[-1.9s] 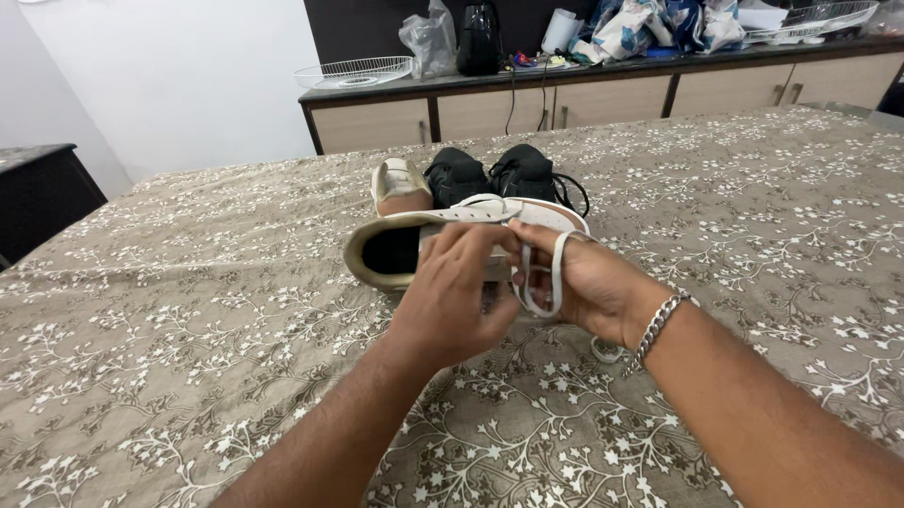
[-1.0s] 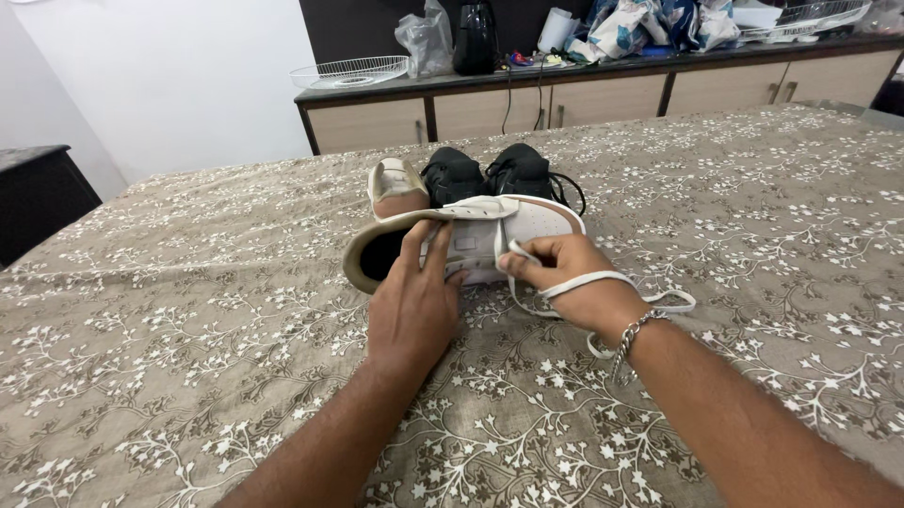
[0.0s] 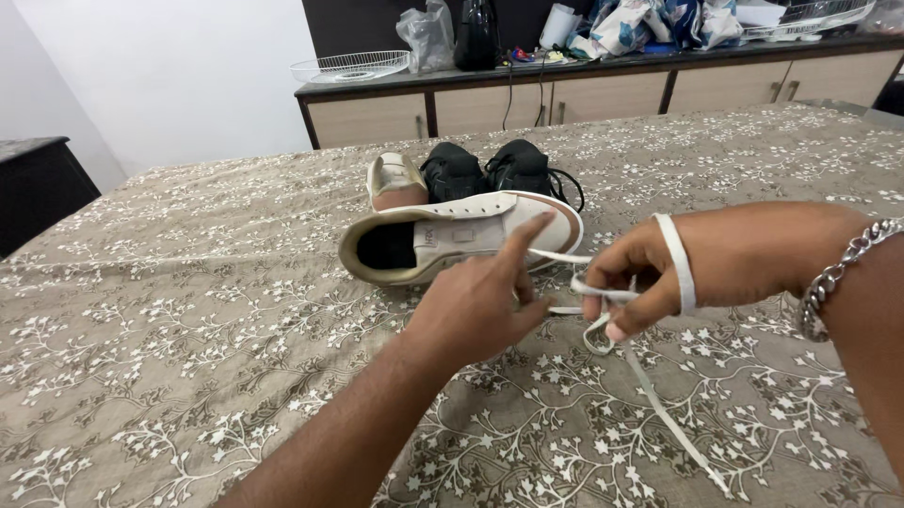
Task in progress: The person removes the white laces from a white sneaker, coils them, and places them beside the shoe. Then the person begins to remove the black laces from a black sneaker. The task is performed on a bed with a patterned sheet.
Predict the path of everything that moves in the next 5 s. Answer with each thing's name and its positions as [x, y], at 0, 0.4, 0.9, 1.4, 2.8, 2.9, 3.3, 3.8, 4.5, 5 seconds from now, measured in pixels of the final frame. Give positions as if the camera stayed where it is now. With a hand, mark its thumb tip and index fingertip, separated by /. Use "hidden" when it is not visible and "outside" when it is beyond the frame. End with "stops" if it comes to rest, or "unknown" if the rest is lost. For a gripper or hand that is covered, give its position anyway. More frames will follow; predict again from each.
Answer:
white sneaker with tan trim: [460, 237] [460, 237] [460, 237] [460, 237] [488, 241] [489, 242] [467, 239] stops
white shoelace: [600, 296] [582, 288] [511, 282] [511, 272] [507, 243] [505, 241] [487, 228] [540, 326] [530, 354] [507, 372]
left hand: [540, 312]/[537, 218] [567, 329]/[593, 288] [361, 142]/[365, 161] [262, 243]/[268, 281] [482, 233]/[476, 224] [491, 222]/[475, 212] [431, 168]/[424, 185] [527, 356]/[526, 348] [494, 287]/[498, 271] [501, 257]/[511, 276]
right hand: [595, 318]/[606, 310] [561, 252]/[560, 247] [557, 219]/[550, 237] [533, 271]/[539, 273] [520, 271]/[517, 250] [524, 273]/[521, 249] [524, 267]/[525, 250] [515, 249]/[518, 252] [529, 235]/[509, 254] [501, 284]/[491, 308]

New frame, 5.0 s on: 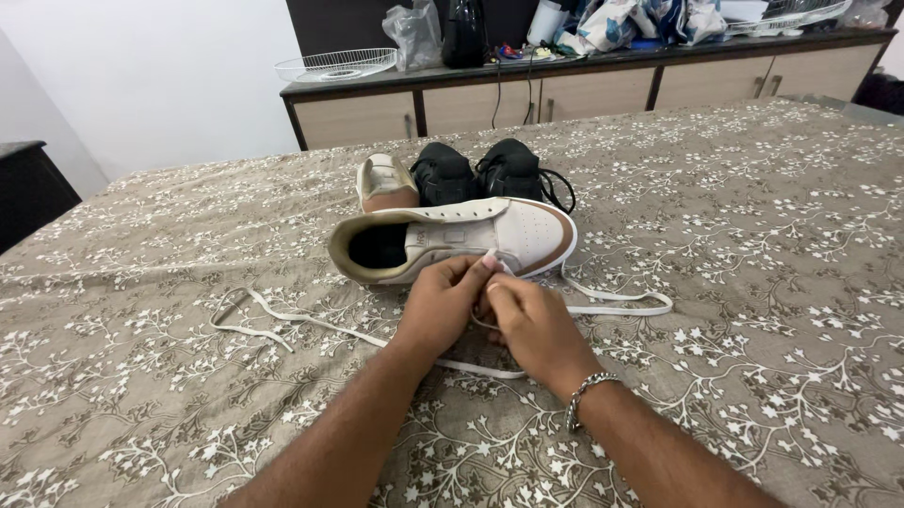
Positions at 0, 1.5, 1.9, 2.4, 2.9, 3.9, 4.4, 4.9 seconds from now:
white shoelace: [501, 373] [486, 368] [499, 369] [494, 358] [471, 362] [504, 340] [509, 338] [507, 354]
left hand: [493, 258]/[503, 276] [447, 312]/[455, 274] [440, 307]/[450, 274] [436, 300]/[450, 274] [447, 306]/[449, 275] [434, 305]/[457, 274] stops
right hand: [494, 285]/[484, 309] [468, 296]/[471, 304] [489, 296]/[469, 274] [502, 276]/[523, 284] [453, 326]/[471, 318] [491, 269]/[494, 288] [498, 260]/[498, 271] [500, 276]/[493, 299]

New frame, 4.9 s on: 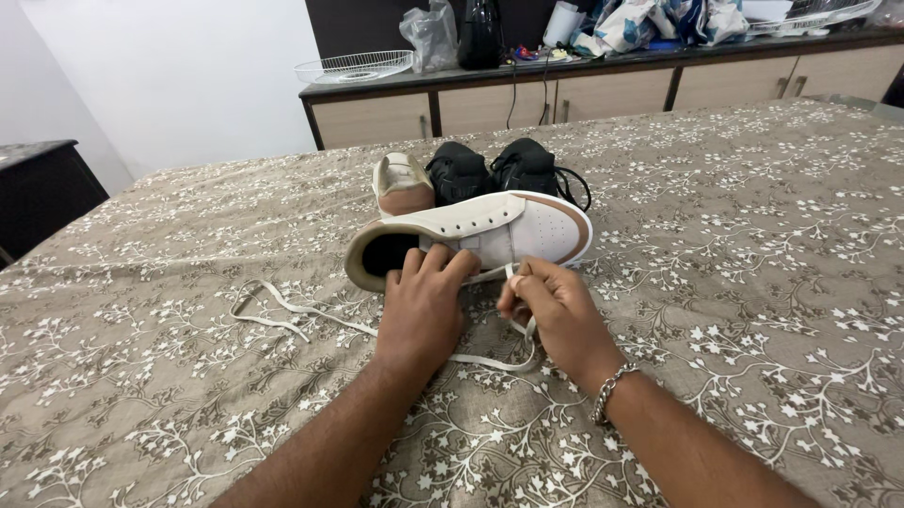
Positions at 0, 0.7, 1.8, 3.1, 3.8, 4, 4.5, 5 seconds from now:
white shoelace: [520, 353] [494, 361] [495, 352] [493, 349] [496, 348] [496, 346] [497, 347] [489, 348]
right hand: [513, 274]/[507, 298] [480, 299]/[493, 299] [521, 271]/[535, 289] [517, 282]/[525, 291] [519, 276]/[535, 284] [508, 278]/[519, 285] [524, 268]/[547, 284] [489, 287]/[496, 281]

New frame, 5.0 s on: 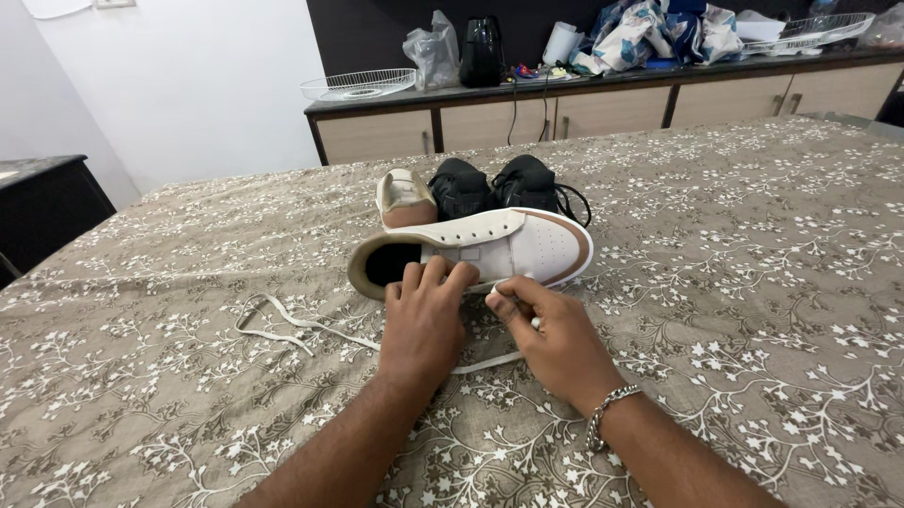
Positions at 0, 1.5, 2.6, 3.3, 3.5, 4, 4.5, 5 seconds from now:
white shoelace: [492, 363] [469, 309] [257, 380] [266, 378] [266, 377] [275, 377] [301, 378] [293, 380]
left hand: [450, 312]/[470, 279] [420, 294]/[427, 296] [461, 323]/[474, 274] [461, 285]/[452, 261] [476, 297]/[476, 284] [504, 317]/[499, 308] [529, 339]/[504, 353] [462, 288]/[444, 298]
right hand: [491, 302]/[498, 296] [596, 258]/[562, 278] [513, 298]/[508, 293] [493, 331]/[477, 327] [493, 329]/[481, 326] [560, 275]/[538, 275] [542, 289]/[534, 268] [487, 353]/[490, 341]

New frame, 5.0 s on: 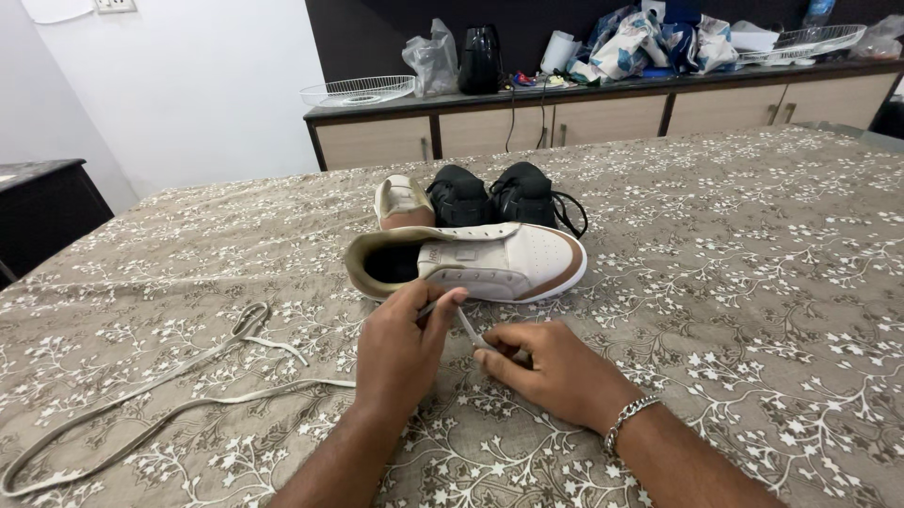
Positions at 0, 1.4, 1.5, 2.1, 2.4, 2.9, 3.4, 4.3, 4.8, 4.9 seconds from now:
white shoelace: [290, 387] [302, 422] [308, 421] [500, 322] [530, 312] [406, 304] [421, 326] [518, 301] [545, 333] [532, 328]
left hand: [459, 294]/[442, 304] [434, 281]/[454, 271] [452, 292]/[466, 279] [494, 316]/[499, 328] [520, 326]/[532, 356] [366, 239]/[421, 239] [197, 310]/[196, 314] [490, 307]/[503, 335] [555, 362]/[558, 384] [542, 343]/[555, 365]
right hand: [484, 360]/[487, 347] [494, 347]/[489, 362] [516, 325]/[503, 347] [635, 243]/[618, 239] [616, 255]/[596, 249] [481, 346]/[493, 326] [538, 295]/[530, 328] [578, 275]/[561, 295] [570, 265]/[548, 260] [557, 281]/[532, 272]

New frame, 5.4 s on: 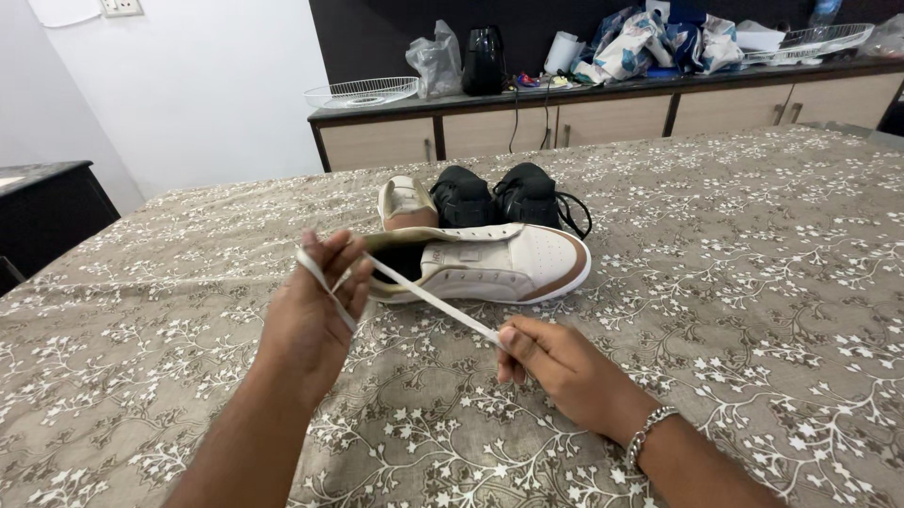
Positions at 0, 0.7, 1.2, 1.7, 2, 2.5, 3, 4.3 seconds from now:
white shoelace: [431, 298] [490, 308] [515, 290] [438, 299] [424, 314] [403, 346] [423, 334] [471, 303]
left hand: [306, 244]/[349, 247] [456, 335]/[457, 290] [488, 321]/[508, 338] [358, 243]/[399, 249] [278, 239]/[299, 257] [262, 226]/[293, 232] [305, 298]/[279, 287] [428, 291]/[440, 263]
right hand: [505, 330]/[505, 370] [513, 270]/[491, 304] [543, 253]/[526, 238] [460, 319]/[460, 338] [464, 309]/[454, 335] [423, 362]/[413, 385] [429, 309]/[404, 342] [502, 304]/[495, 345]

